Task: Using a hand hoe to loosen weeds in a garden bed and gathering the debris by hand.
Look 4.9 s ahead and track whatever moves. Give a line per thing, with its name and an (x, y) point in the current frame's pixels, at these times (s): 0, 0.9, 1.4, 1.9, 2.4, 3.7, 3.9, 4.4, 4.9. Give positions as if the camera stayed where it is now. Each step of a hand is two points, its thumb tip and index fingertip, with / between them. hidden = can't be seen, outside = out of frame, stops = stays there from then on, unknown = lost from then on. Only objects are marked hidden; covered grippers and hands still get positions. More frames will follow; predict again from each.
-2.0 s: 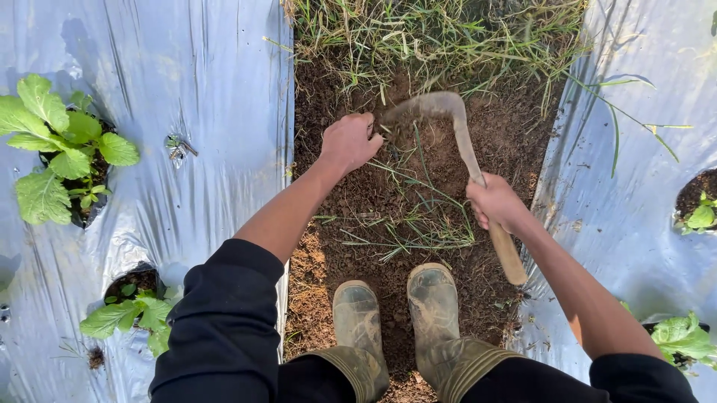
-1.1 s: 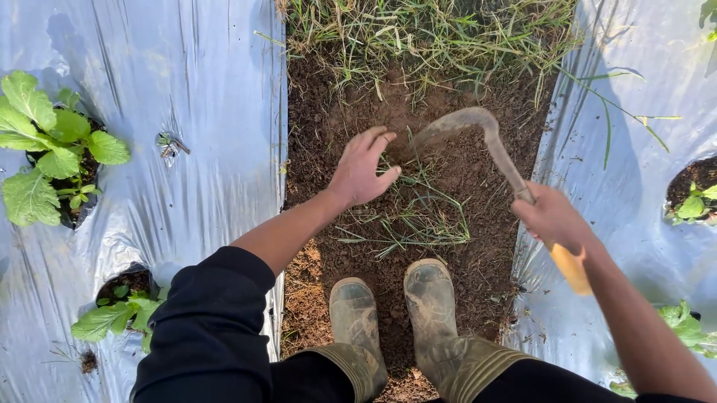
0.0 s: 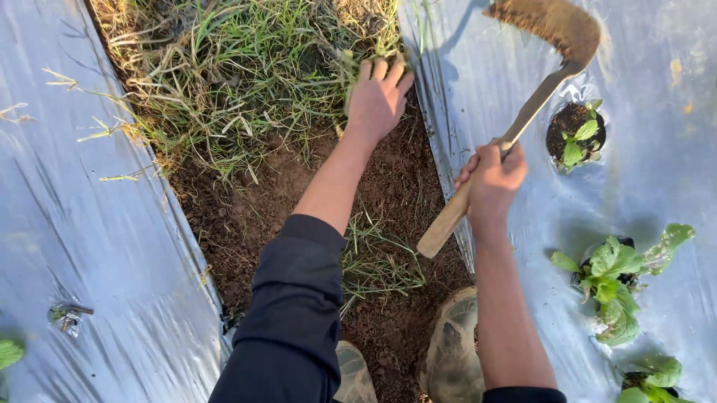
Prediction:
curved hand hoe with wooden handle: (529, 112) (474, 160) (465, 154) (439, 157) (439, 170) (466, 183) (465, 174) (430, 178) (442, 198)
left hand: (406, 97)/(414, 71) (390, 69)/(385, 54) (378, 105)/(372, 110) (384, 103)/(379, 117) (379, 118)/(372, 136) (401, 118)/(396, 112) (394, 111)/(393, 104) (393, 113)/(391, 112) (381, 112)/(374, 117)
right hand: (483, 155)/(486, 153) (436, 197)/(433, 196) (424, 191)/(422, 188) (421, 187)/(427, 171) (413, 206)/(421, 188) (433, 220)/(433, 213) (431, 210)/(430, 202) (414, 210)/(412, 199) (419, 235)/(421, 223)

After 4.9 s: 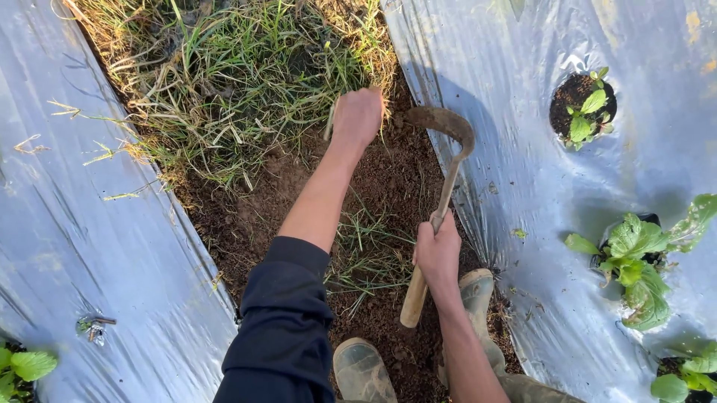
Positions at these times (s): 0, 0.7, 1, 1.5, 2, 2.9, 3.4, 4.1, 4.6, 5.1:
curved hand hoe with wooden handle: (448, 188) (450, 164) (439, 185) (428, 176) (414, 185) (406, 183) (404, 195) (424, 206) (400, 208) (387, 182)
left hand: (379, 107)/(373, 112) (360, 130)/(355, 132) (366, 122)/(361, 126) (357, 130)/(351, 131) (348, 121)/(344, 122) (349, 129)/(351, 134) (347, 141)/(345, 152) (369, 156)/(365, 148) (336, 135)/(327, 149) (301, 140)/(288, 126)
right hand: (427, 228)/(429, 216) (428, 186)/(416, 190) (423, 210)/(414, 209) (411, 198)/(401, 203) (400, 201)/(397, 216) (394, 201)/(392, 214) (391, 217)/(384, 225) (410, 224)/(405, 238) (388, 226)/(385, 241) (374, 201)/(373, 215)

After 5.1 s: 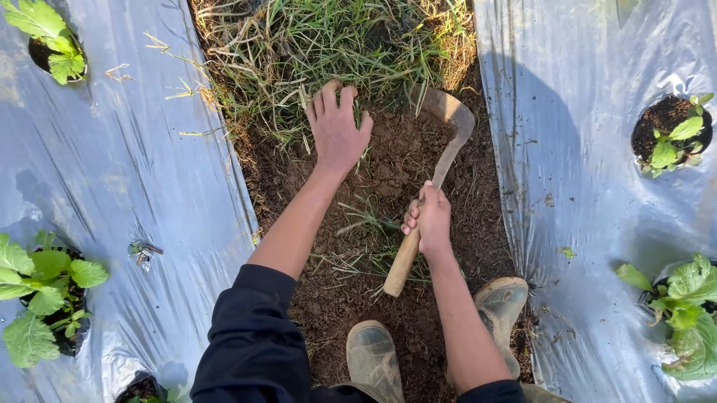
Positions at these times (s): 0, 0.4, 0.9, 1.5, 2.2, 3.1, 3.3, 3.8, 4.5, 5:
curved hand hoe with wooden handle: (443, 167) (437, 163) (437, 161) (428, 175) (416, 175) (416, 162) (418, 176) (408, 163) (417, 178) (439, 168)
left hand: (363, 111)/(355, 94) (368, 113)/(358, 96) (364, 113)/(354, 100) (359, 113)/(350, 100) (342, 122)/(343, 105) (325, 117)/(324, 104) (329, 115)/(327, 103) (330, 110)/(327, 101) stops
right hand: (425, 184)/(421, 197) (422, 180)/(419, 193) (422, 179)/(418, 192) (416, 189)/(412, 203) (404, 186)/(401, 201) (405, 179)/(400, 193) (406, 189)/(403, 204) (397, 183)/(394, 196) (406, 192)/(404, 205) (424, 185)/(419, 198)

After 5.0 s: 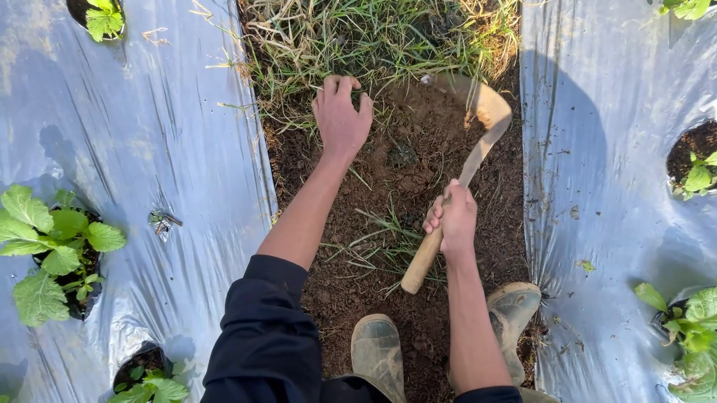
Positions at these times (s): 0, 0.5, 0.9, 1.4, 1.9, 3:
curved hand hoe with wooden handle: (468, 170) (458, 170) (455, 165) (427, 174) (447, 168) (457, 206)
right hand: (451, 185)/(444, 198) (440, 186)/(434, 200) (441, 183)/(437, 199) (425, 190)/(422, 206) (437, 183)/(437, 199) (446, 220)/(447, 237)

